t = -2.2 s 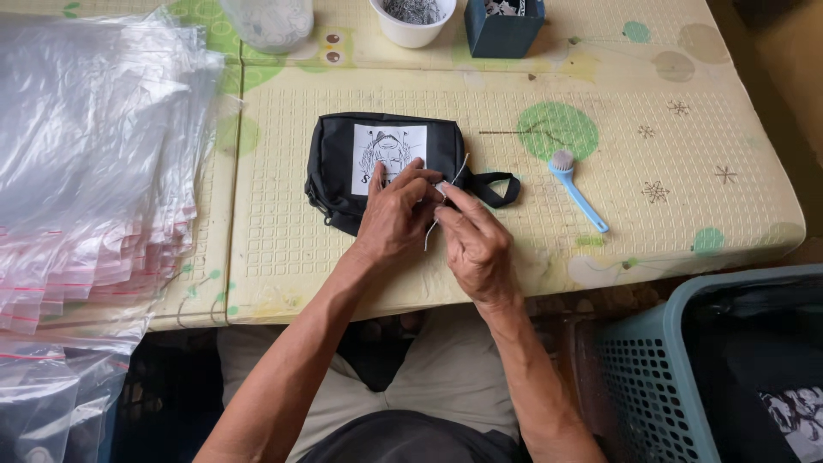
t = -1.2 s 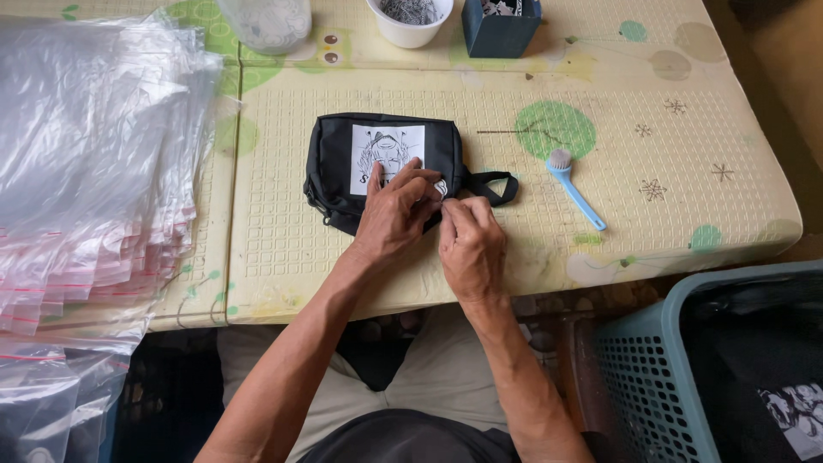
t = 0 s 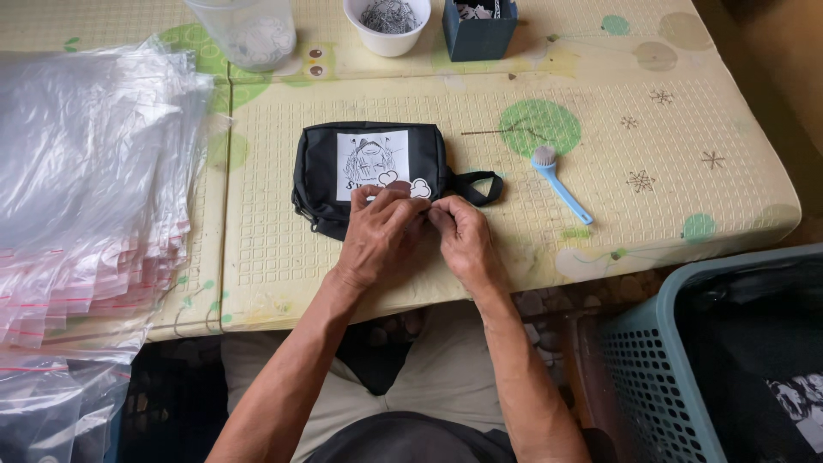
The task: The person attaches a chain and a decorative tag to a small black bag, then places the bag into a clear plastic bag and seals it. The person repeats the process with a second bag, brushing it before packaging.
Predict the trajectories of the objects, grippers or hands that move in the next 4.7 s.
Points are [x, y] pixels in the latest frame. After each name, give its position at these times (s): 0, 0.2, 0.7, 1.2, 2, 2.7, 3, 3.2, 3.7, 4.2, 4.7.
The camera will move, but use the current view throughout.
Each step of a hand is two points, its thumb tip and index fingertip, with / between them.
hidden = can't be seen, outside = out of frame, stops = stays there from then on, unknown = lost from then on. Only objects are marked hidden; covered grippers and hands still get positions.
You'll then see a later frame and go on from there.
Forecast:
small black pouch with white printed patch: [372, 180] [371, 180] [371, 180] [370, 178] [367, 176] [368, 173] [364, 186] [366, 190] [375, 198] stops
skull and crossbones tag with chain: [408, 192] [408, 192] [411, 198] [413, 195] [401, 197] [390, 197] [390, 194] [393, 207] [405, 225] stops
left hand: [420, 216]/[429, 206] [420, 212]/[428, 206] [417, 221]/[420, 194] [415, 215]/[420, 195] [387, 177]/[391, 177] [322, 159]/[299, 141] [315, 201]/[297, 172] [313, 201]/[297, 173] [314, 201]/[303, 184] stops
right hand: [434, 210]/[426, 215] [433, 211]/[427, 216] [432, 210]/[425, 214] [432, 212]/[425, 215] [438, 213]/[432, 212] [409, 228]/[423, 202] [381, 218]/[401, 196] [376, 241]/[399, 203] outside/[480, 5] outside/[501, 11] outside/[479, 38]

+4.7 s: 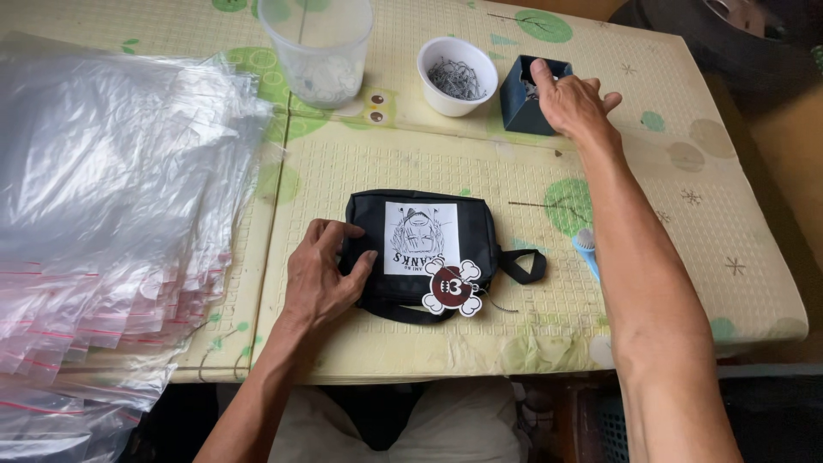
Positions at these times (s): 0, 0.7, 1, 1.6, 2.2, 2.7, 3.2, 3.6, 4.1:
small white NAWRI sticker: hidden hidden [565, 93] [424, 203] [425, 212] [428, 213] [431, 203] [425, 205] [423, 222]
left hand: [370, 256]/[358, 237] [370, 255]/[358, 236] [371, 247]/[354, 228] [415, 193]/[412, 205] [414, 204]/[410, 213] [422, 225]/[418, 206] [434, 228]/[420, 198] [411, 196]/[399, 182] [393, 179]/[384, 176]
right hand: [540, 60]/[546, 119] [572, 43]/[548, 85] [573, 92]/[568, 82] [423, 210]/[421, 192] [437, 215]/[437, 206] [443, 193]/[447, 190] [441, 187]/[445, 184] [435, 197]/[431, 192] [436, 212]/[429, 209]

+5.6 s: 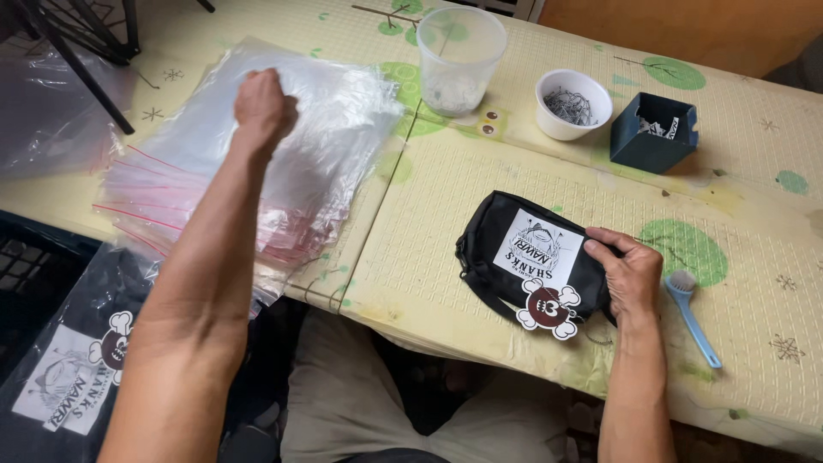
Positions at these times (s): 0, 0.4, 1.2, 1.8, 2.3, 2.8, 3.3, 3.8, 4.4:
small black pouch with white printed patch: [535, 258] [534, 259] [536, 259] [537, 259] [538, 257] [538, 262] [538, 262] [539, 261] [610, 289]
skull and crossbones tag with chain: [548, 307] [547, 310] [550, 311] [552, 310] [555, 308] [551, 309] [551, 309] [549, 311] [632, 371]
small white NAWRI sticker: [529, 252] [529, 254] [535, 252] [535, 254] [535, 253] [535, 254] [535, 255] [532, 255] [604, 281]
clear zip bag with red seal: [264, 161] [265, 152] [358, 179] [429, 218] [416, 216] [442, 204] [440, 198] [444, 200] [467, 210]
left hand: [294, 100]/[285, 98] [240, 137]/[231, 132] [413, 158]/[401, 161] [443, 254]/[442, 229] [422, 228]/[432, 222] [456, 252]/[470, 235] [443, 270]/[457, 223] [453, 267]/[466, 218] [484, 272]/[502, 229]
right hand: [584, 244]/[592, 229] [579, 244]/[590, 229] [585, 246]/[595, 232] [588, 245]/[595, 233] [590, 239]/[594, 230] [479, 206]/[513, 148] [531, 201]/[574, 172] [581, 268]/[594, 271] [658, 300]/[670, 292]

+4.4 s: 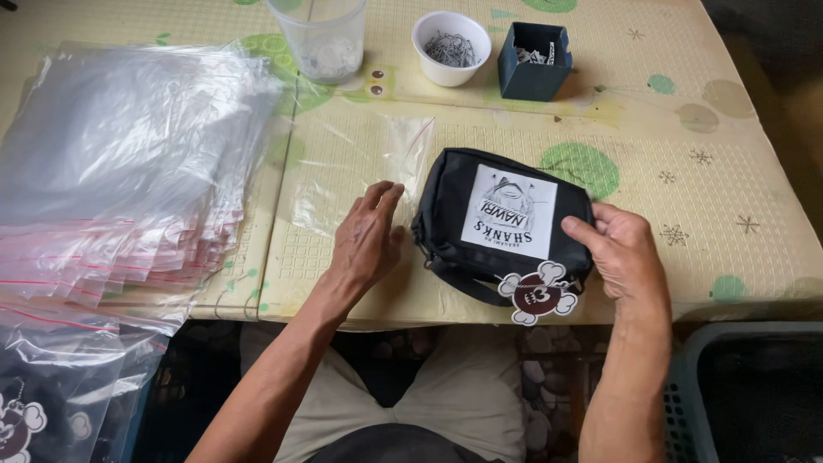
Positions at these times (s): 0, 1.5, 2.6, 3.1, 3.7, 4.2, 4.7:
small black pouch with white printed patch: [504, 221] [409, 179] [399, 174] [362, 168] [295, 154] [343, 174] [375, 187]
skull and crossbones tag with chain: [538, 293] [423, 235] [420, 218] [363, 213] [301, 205] [352, 228] [382, 240]
small white NAWRI sticker: [505, 215] [413, 178] [398, 172] [367, 161] [299, 151] [346, 170] [370, 179]
clear zip bag with red seal: [360, 177] [356, 166] [344, 160] [339, 158] [320, 159] [371, 182] [394, 208]
left hand: [395, 236]/[401, 188] [391, 244]/[403, 190] [395, 246]/[413, 194] [402, 242]/[412, 194] [395, 253]/[411, 205] [458, 278]/[480, 233] [331, 182]/[307, 163]
right hand: [553, 220]/[564, 210] [429, 250]/[432, 213] [423, 220]/[428, 189] [422, 209]/[424, 185] [414, 130]/[381, 159] [460, 174]/[437, 181] [478, 216]/[481, 209]

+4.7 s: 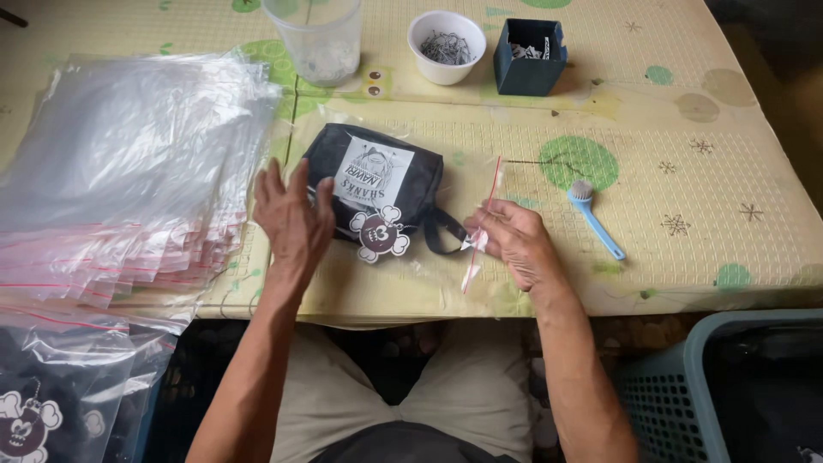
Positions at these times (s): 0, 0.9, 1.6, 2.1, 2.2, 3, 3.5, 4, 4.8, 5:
small black pouch with white printed patch: [372, 183] [361, 190] [370, 196] [356, 190] [354, 188] stops
skull and crossbones tag with chain: [379, 234] [383, 240] [400, 242] [402, 246] stops
small white NAWRI sticker: [368, 176] [359, 187] [368, 195] hidden hidden hidden hidden hidden hidden hidden
clear zip bag with red seal: [392, 203] [381, 208] [388, 216] [383, 211] [383, 210] [387, 218] stops
left hand: [329, 179]/[306, 162] [304, 189]/[279, 178] [351, 189]/[335, 166] [464, 150]/[475, 144] [477, 143]/[481, 143] [479, 141]/[477, 141] [478, 145]/[474, 135] [475, 148]/[474, 137] [488, 136]/[484, 136] [486, 136]/[482, 139]
right hand: [474, 209]/[478, 203] [458, 228]/[445, 210] [479, 221]/[489, 200] [482, 269]/[499, 242] [486, 271]/[499, 249] [496, 136]/[497, 137] [485, 133]/[485, 142] [490, 139]/[483, 149] [481, 141]/[479, 147] [485, 146]/[482, 153]

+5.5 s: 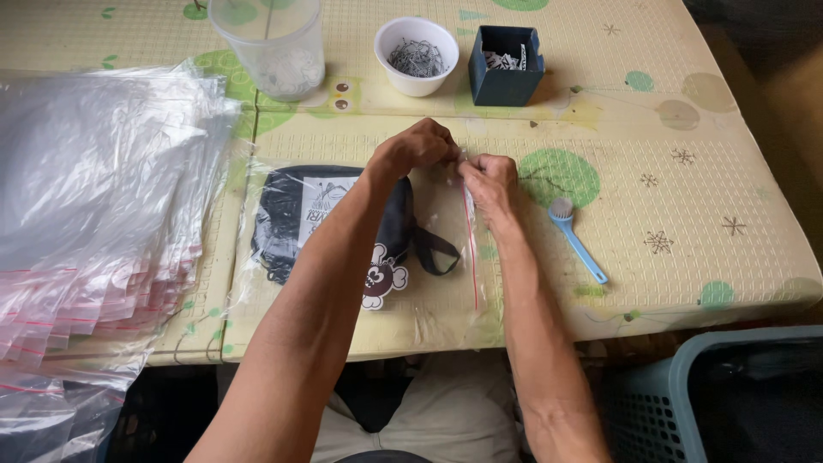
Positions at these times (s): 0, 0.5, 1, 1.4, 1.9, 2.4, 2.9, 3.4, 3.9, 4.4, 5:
small black pouch with white printed patch: [315, 216] [314, 220] [318, 220] [317, 220] [317, 223] [318, 222] [320, 222] [316, 219] [318, 220] [344, 235] [330, 236]
clear zip bag with red seal: [358, 246] [357, 247] [358, 246] [358, 245] [356, 245] [356, 248] [358, 247] [358, 246] [359, 247] [363, 247] [341, 242]
left hand: [455, 154]/[455, 160] [458, 161]/[458, 164] [451, 154]/[455, 161] [453, 158]/[457, 164] [457, 157]/[444, 165] [457, 161]/[446, 167] [459, 156]/[451, 166] [465, 172]/[458, 169] [452, 150]/[452, 156] [418, 124]/[388, 110] [270, 250]/[242, 227]
right hand: [464, 169]/[461, 178] [460, 172]/[458, 178] [460, 205]/[455, 210] [463, 225]/[463, 234] [470, 270]/[471, 289] [477, 298]/[474, 317] [481, 298]/[484, 316] [487, 291]/[478, 309] [484, 294]/[481, 312] [495, 278]/[476, 317] [395, 266]/[409, 250]

